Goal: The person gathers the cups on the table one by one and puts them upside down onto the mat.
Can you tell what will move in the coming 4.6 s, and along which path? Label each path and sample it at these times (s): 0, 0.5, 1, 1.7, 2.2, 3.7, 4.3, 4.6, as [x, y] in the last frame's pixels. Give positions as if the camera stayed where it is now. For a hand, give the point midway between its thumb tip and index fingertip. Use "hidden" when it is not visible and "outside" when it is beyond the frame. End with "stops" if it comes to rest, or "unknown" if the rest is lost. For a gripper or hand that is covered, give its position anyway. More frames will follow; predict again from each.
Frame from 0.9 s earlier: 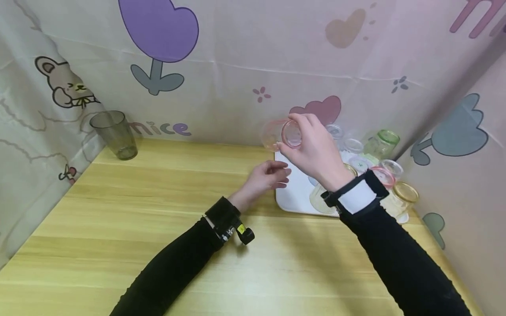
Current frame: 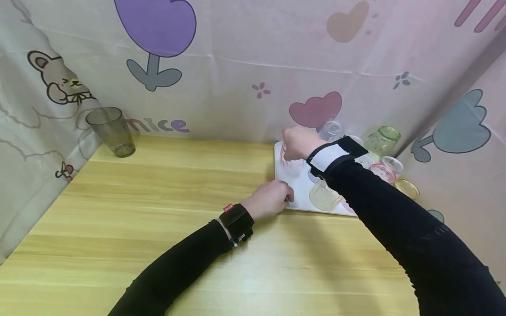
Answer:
left hand: [294, 205] [290, 209] [291, 209] [274, 185] [226, 151] [108, 126] stops
right hand: [294, 149] [299, 157] [304, 159] [282, 133] [276, 159] [282, 192] stops

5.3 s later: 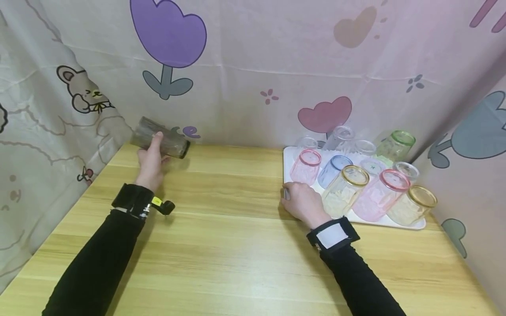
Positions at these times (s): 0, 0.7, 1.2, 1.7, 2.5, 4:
dark gray transparent cup: [161, 139] [207, 150] [239, 159] [254, 167] [266, 164] [304, 183]
left hand: [153, 136] [203, 145] [237, 154] [252, 159] [264, 166] [290, 210]
right hand: [288, 195] [282, 189] [269, 172] [267, 171] [278, 164] [307, 167]

